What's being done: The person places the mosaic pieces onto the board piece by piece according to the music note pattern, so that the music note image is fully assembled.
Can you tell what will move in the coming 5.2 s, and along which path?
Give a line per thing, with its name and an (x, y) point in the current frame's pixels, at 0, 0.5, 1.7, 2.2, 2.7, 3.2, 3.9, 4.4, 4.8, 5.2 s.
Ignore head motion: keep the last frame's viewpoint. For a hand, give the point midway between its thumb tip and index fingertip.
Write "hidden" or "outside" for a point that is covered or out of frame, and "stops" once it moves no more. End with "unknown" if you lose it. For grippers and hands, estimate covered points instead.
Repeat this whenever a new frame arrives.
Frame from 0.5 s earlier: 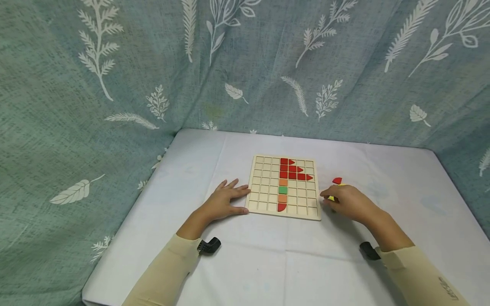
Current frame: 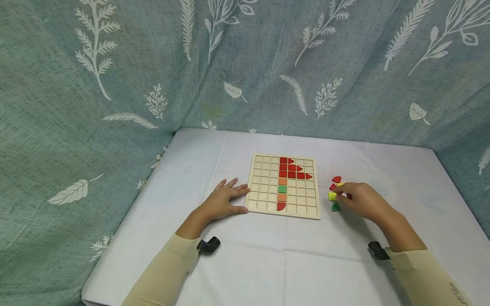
right hand: (325, 196) (336, 194) (332, 180) (326, 182) (327, 182) (325, 183) (325, 183) (323, 182) (321, 182) (317, 183)

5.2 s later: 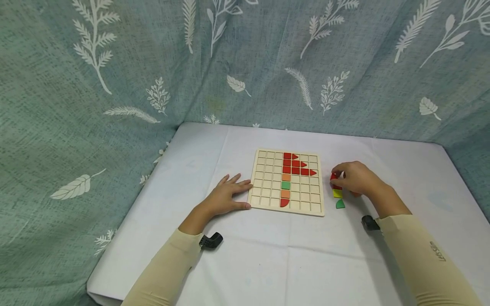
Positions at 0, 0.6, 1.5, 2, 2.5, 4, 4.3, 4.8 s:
red quarter-circle mosaic piece: (335, 176) (324, 175) (296, 179) (282, 179) (276, 180) (275, 184) stops
right hand: (321, 180) (311, 178) (284, 183) (271, 181) (264, 183) stops

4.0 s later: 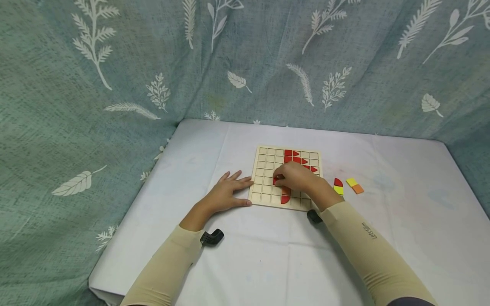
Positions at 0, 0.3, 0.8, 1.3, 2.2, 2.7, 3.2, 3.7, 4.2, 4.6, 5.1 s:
right hand: (264, 182) (265, 179) (266, 180) (269, 178) (296, 178) (310, 178) (323, 176) (334, 177) (341, 179) stops

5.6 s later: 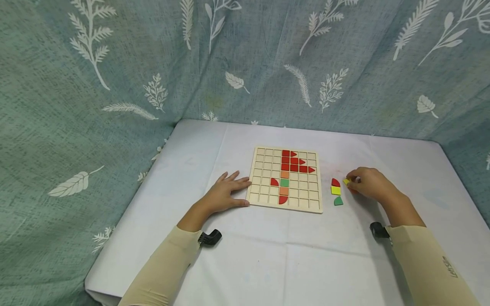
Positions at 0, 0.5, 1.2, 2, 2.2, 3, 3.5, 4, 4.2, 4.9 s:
yellow square mosaic piece: (347, 181) (347, 182) (347, 183) (347, 183) (346, 183) (323, 179) (296, 181) (281, 183) (277, 185) (273, 190)
right hand: (338, 183) (337, 184) (337, 185) (336, 186) (336, 185) (312, 182) (287, 184) (271, 186) (267, 188) (263, 191)

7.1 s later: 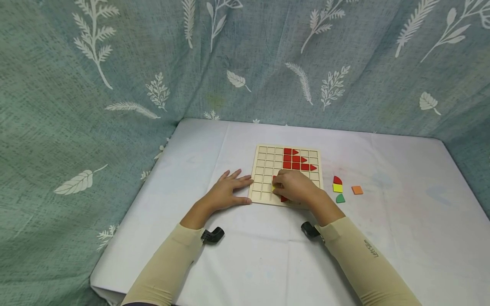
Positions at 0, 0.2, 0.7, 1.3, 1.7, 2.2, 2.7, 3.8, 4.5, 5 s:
yellow square mosaic piece: (338, 188) (338, 188) (338, 188) (338, 188) (338, 188) (337, 187) (336, 186) (323, 183) (308, 183) (292, 186)
right hand: (264, 190) (264, 190) (281, 186) (316, 186) (324, 188) (327, 191) (327, 190) (311, 185) (297, 186) (281, 189)

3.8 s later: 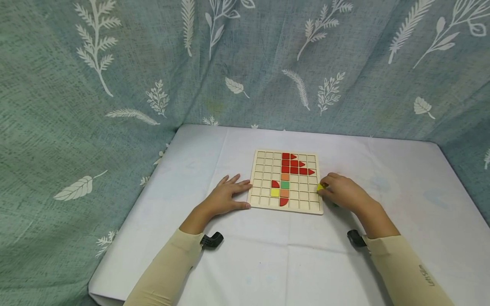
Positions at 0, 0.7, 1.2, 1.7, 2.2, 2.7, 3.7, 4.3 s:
yellow square mosaic piece: (321, 187) (306, 187) (290, 190) (278, 193) (272, 197) stops
right hand: (310, 189) (296, 190) (280, 194) (270, 196) (265, 201) stops

